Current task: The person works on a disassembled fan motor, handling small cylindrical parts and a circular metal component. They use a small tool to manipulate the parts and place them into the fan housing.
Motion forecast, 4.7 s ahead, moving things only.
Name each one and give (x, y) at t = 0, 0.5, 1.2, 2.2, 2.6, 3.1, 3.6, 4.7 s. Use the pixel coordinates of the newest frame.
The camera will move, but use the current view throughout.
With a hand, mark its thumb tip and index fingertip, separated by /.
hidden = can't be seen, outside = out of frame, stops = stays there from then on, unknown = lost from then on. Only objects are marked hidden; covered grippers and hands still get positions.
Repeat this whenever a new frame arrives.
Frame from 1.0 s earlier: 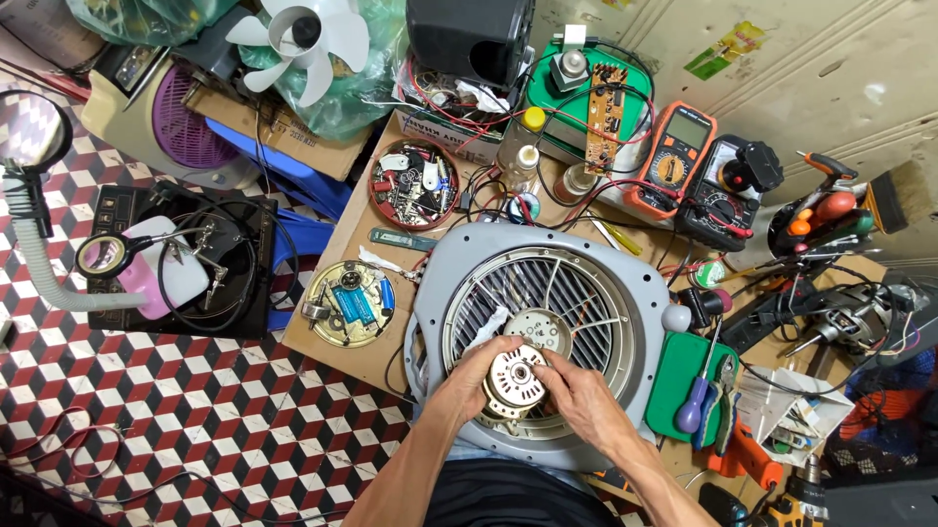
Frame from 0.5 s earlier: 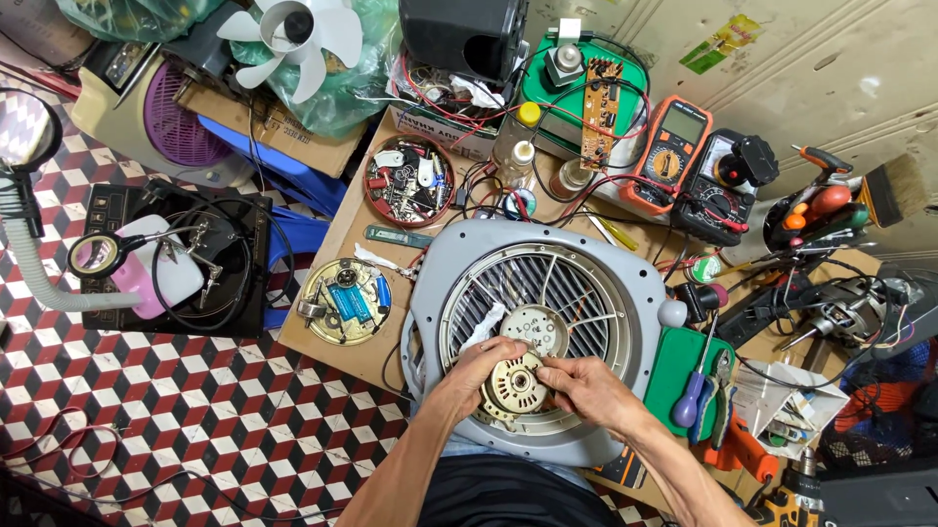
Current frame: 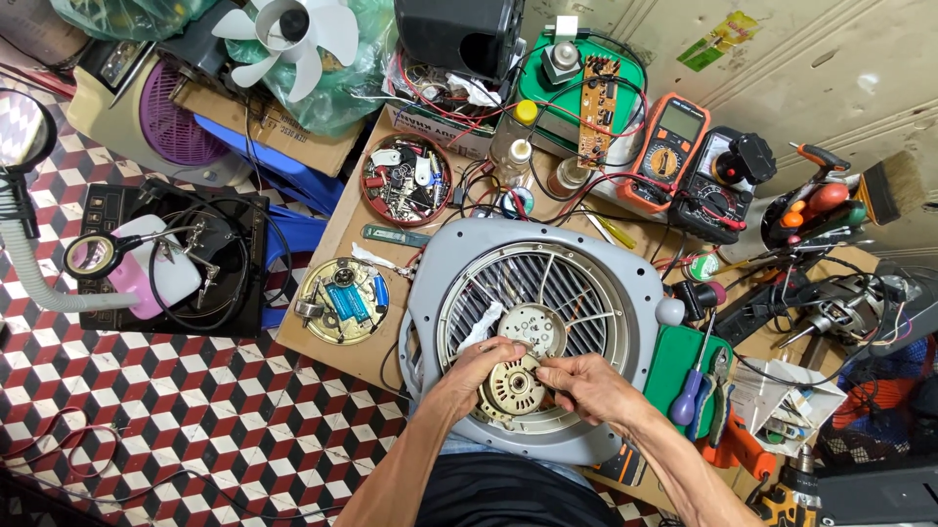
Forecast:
round metal fan motor with vented cap: (514, 385) (506, 365) (507, 363) (509, 363) (518, 383) (521, 390) (524, 397) (518, 373)
left hand: (519, 349)/(523, 350) (490, 333)/(499, 333) (484, 335)/(487, 330) (487, 325)/(499, 324) (532, 335)/(543, 345) (541, 353)/(546, 366) (547, 362)/(542, 376) (518, 329)/(526, 340)
right hand: (543, 373)/(532, 368) (540, 377)/(539, 357) (531, 366)/(529, 347) (546, 369)/(541, 349) (531, 378)/(517, 342) (536, 376)/(525, 349) (539, 385)/(534, 369) (560, 364)/(552, 363)

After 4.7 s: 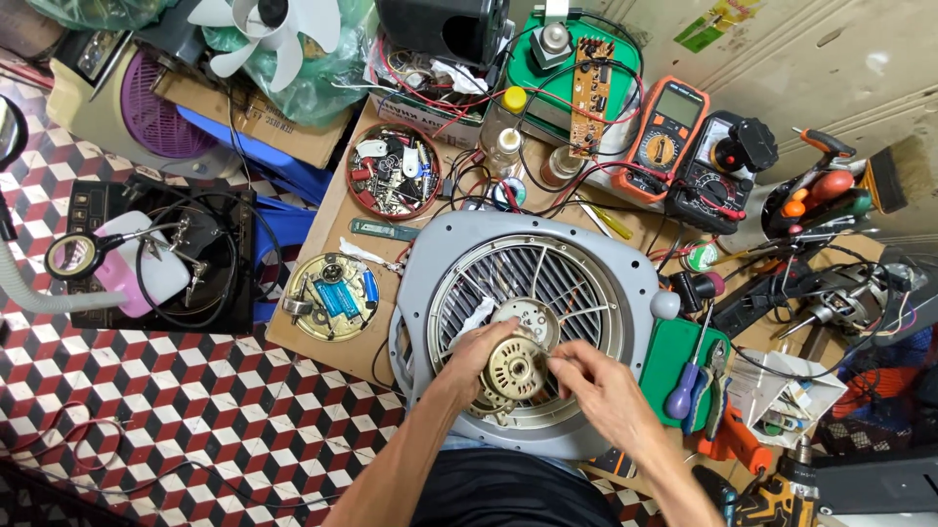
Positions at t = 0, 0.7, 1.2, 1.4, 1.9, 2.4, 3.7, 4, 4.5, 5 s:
round metal fan motor with vented cap: (514, 370) (499, 363) (492, 365) (491, 365) (484, 364) (492, 366) stops
left hand: (514, 325)/(523, 336) (464, 339)/(490, 332) (466, 322)/(491, 332) (481, 334)/(494, 336) (482, 351)/(482, 336) (486, 352)/(495, 349) (493, 353)/(492, 341) stops
right hand: (556, 363)/(549, 360) (527, 365)/(517, 364) (523, 359)/(514, 358) (519, 359)/(507, 352) (513, 357)/(499, 347) (530, 355)/(525, 339) (518, 376)/(530, 362) (518, 375)/(530, 359) (517, 376)/(525, 363) (517, 380)/(520, 368)

